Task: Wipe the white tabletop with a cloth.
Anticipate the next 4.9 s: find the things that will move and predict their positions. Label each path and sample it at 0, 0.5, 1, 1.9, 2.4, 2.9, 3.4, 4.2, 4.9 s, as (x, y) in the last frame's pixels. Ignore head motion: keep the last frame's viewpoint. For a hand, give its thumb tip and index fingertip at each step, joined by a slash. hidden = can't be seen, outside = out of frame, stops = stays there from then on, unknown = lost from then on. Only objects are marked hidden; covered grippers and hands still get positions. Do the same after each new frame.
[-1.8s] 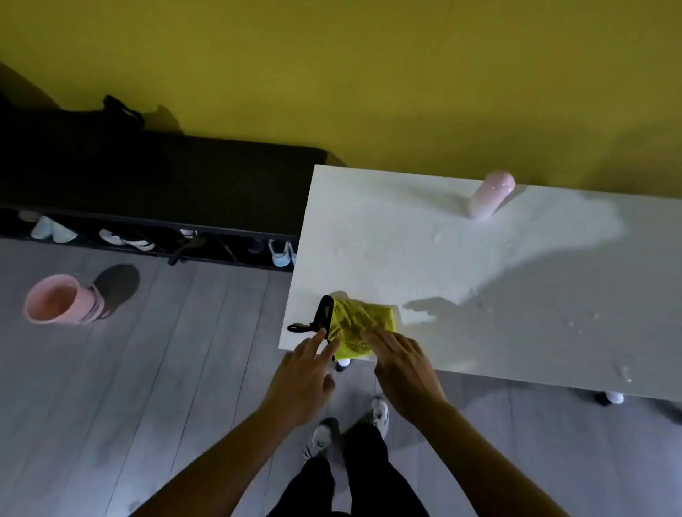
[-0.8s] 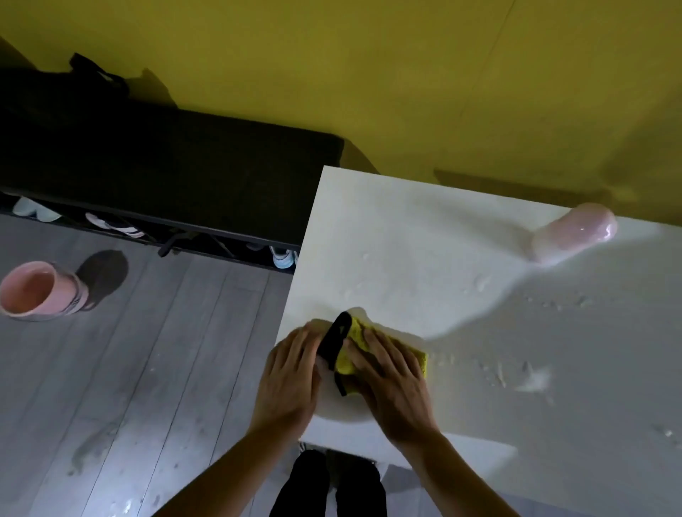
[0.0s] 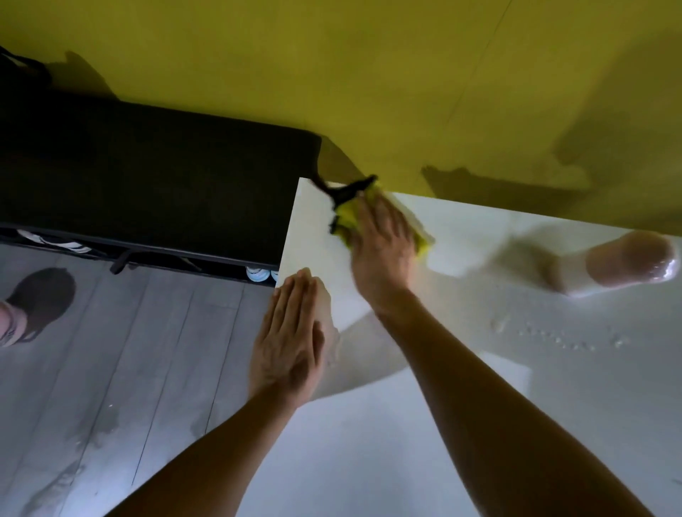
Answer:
yellow cloth with black trim: (373, 219) (467, 218) (305, 235) (344, 281) (334, 311) (486, 370) (335, 394) (283, 460) outside
left hand: (313, 320)/(305, 280) (315, 318)/(307, 280) (311, 318)/(302, 281) (281, 413)/(276, 368) (276, 436)/(269, 388) (271, 435)/(267, 383) (275, 433)/(258, 382) (207, 516)/(220, 467) (285, 513)/(282, 454)
right hand: (357, 231)/(365, 197) (452, 222)/(468, 196) (290, 247)/(284, 213) (342, 295)/(344, 261) (325, 326)/(335, 296) (468, 372)/(488, 339) (314, 408)/(321, 369) (276, 469)/(286, 426) (476, 512)/(519, 485)

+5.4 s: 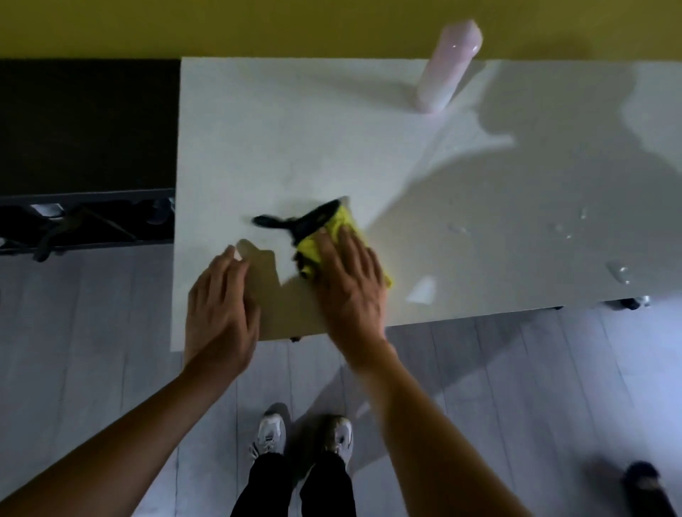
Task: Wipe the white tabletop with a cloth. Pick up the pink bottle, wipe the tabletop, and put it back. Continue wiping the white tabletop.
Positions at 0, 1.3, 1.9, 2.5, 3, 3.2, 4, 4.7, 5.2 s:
yellow cloth with black trim: (334, 243) (514, 178) (477, 156) (532, 145) (423, 106) (343, 116) (283, 81) (312, 177) (444, 177)
pink bottle: (448, 67) (448, 67) (448, 67) (442, 62) (330, 124) (289, 137) (243, 135) (251, 108) (251, 108)
left hand: (248, 298)/(242, 264) (333, 234)/(328, 203) (355, 197)/(345, 182) (459, 78)/(428, 61) (354, 141)/(322, 107) (315, 156)/(284, 112) (270, 148)/(224, 121) (236, 220)/(227, 190) (255, 247)/(235, 211)
right hand: (312, 280)/(326, 233) (495, 187)/(515, 164) (463, 173)/(471, 149) (514, 153)/(533, 129) (407, 119)/(415, 95) (333, 139)/(325, 112) (273, 99)/(274, 71) (291, 191)/(310, 161) (425, 182)/(446, 162)

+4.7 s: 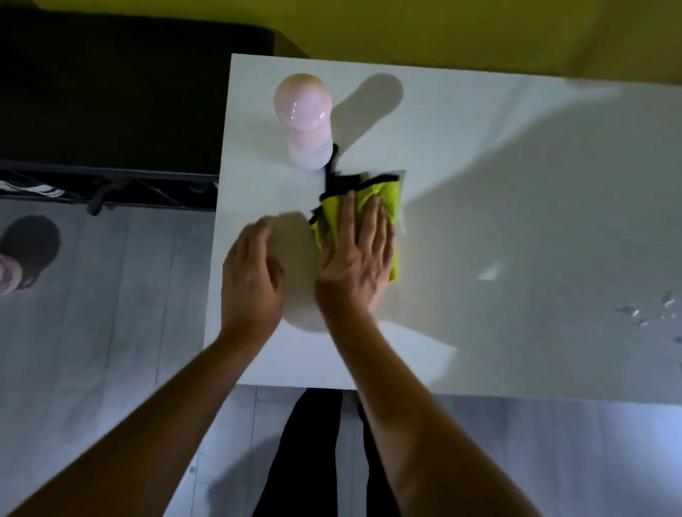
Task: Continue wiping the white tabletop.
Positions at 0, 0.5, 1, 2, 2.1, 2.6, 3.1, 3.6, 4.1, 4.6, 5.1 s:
yellow cloth with black trim: (358, 219) (510, 235) (379, 289) outside outside (594, 309) outside (488, 286) (607, 251) (596, 213) (468, 171)
left hand: (272, 257)/(265, 222) (288, 285)/(271, 245) (307, 306)/(297, 267) (527, 318)/(528, 273) (529, 312)/(529, 268) (530, 308)/(527, 266) (528, 306)/(525, 265) (406, 297)/(399, 255) (419, 257)/(421, 216) (414, 257)/(412, 215) (418, 256)/(412, 214)
right hand: (333, 231)/(358, 200) (486, 238)/(516, 215) (357, 314)/(374, 280) (679, 355)/outside outside (567, 335)/(574, 301) (676, 310)/outside (466, 314)/(478, 279) (572, 255)/(608, 232) (574, 222)/(596, 198) (440, 195)/(454, 161)

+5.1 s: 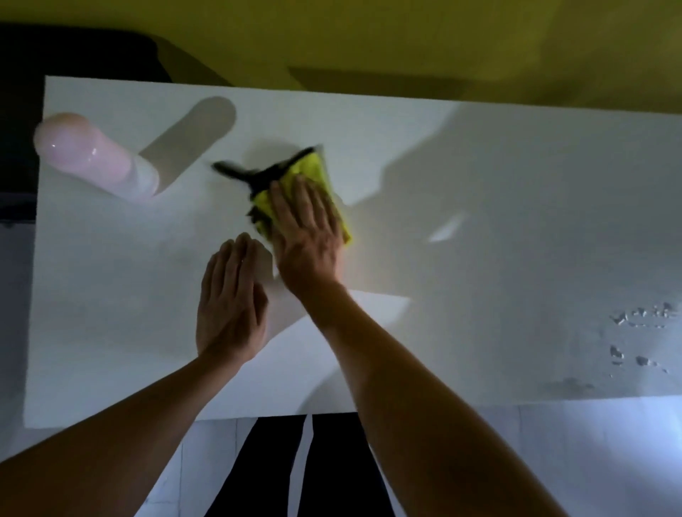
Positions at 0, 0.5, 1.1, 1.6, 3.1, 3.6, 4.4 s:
yellow cloth with black trim: (296, 197) (486, 136) (420, 117) (479, 167) (558, 294) (560, 338) (595, 344)
left hand: (254, 284)/(244, 242) (305, 271)/(304, 231) (336, 271)/(332, 230) (336, 276)/(336, 235) (395, 323)/(400, 284) (406, 327)/(399, 287) (542, 349)/(535, 304)
right hand: (269, 222)/(282, 188) (466, 129)/(497, 111) (401, 130)/(410, 114) (449, 180)/(468, 154) (530, 298)/(554, 274) (536, 356)/(557, 325) (568, 369)/(578, 341)

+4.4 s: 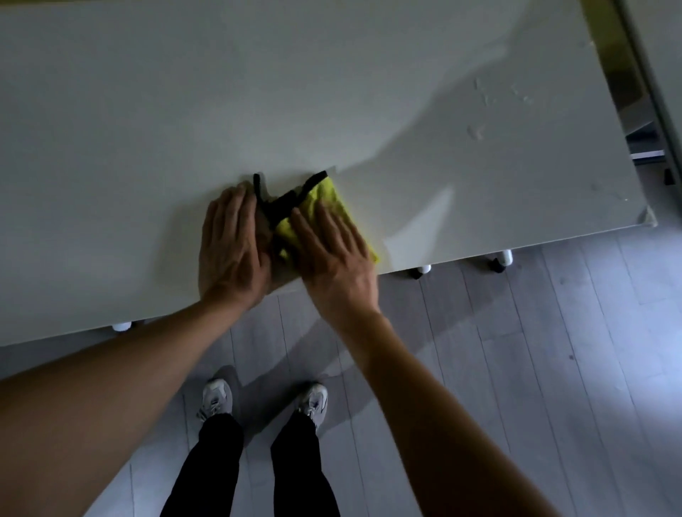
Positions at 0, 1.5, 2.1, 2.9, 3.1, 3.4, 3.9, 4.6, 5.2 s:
yellow cloth with black trim: (318, 222) (259, 120) (400, 75) (403, 7) (252, 9) (264, 8) (298, 13) (418, 51) outside
left hand: (259, 237)/(246, 191) (256, 231)/(242, 187) (239, 155)/(228, 110) (246, 146)/(228, 106) (246, 145)/(229, 106) (244, 142)/(228, 104) (243, 146)/(228, 103) (271, 138)/(258, 104) (421, 111)/(413, 68)
right hand: (299, 257)/(293, 220) (236, 144)/(243, 107) (376, 75)/(404, 55) (380, 1)/outside (231, 25)/(238, 10) (242, 26)/(247, 9) (277, 25)/(285, 6) (390, 58)/(406, 42) (472, 5)/outside

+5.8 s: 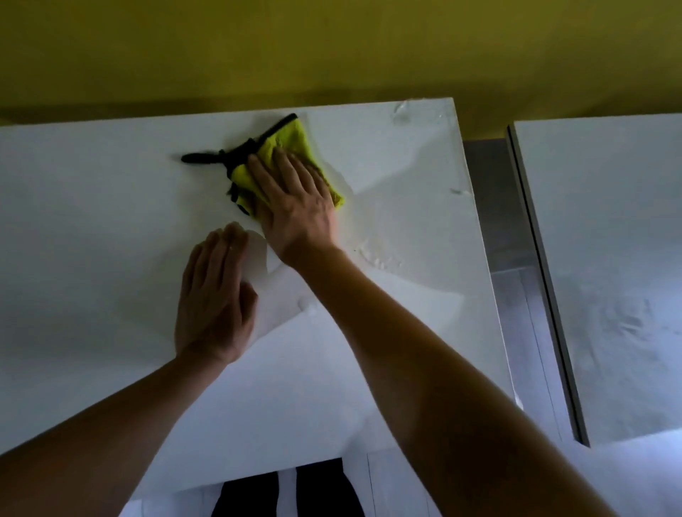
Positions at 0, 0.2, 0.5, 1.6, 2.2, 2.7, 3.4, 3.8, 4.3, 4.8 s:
yellow cloth with black trim: (279, 171) (358, 159) (432, 175) (341, 294) (310, 381) (496, 371) (495, 367) (343, 335) (463, 199) (450, 87)
left hand: (242, 283)/(234, 232) (241, 283)/(233, 233) (246, 278)/(234, 231) (242, 282)/(235, 233) (242, 283)/(247, 242) (277, 390)/(286, 343) (270, 387)/(280, 339) (274, 386)/(275, 339) (340, 261)/(345, 219) (367, 180)/(363, 134)
right hand: (252, 198)/(257, 160) (332, 177)/(349, 145) (395, 181)/(421, 152) (312, 319)/(325, 281) (265, 424)/(290, 368) (463, 371)/(509, 350) (456, 360)/(507, 342) (300, 368)/(318, 323) (441, 207)/(472, 176) (441, 90)/(461, 88)

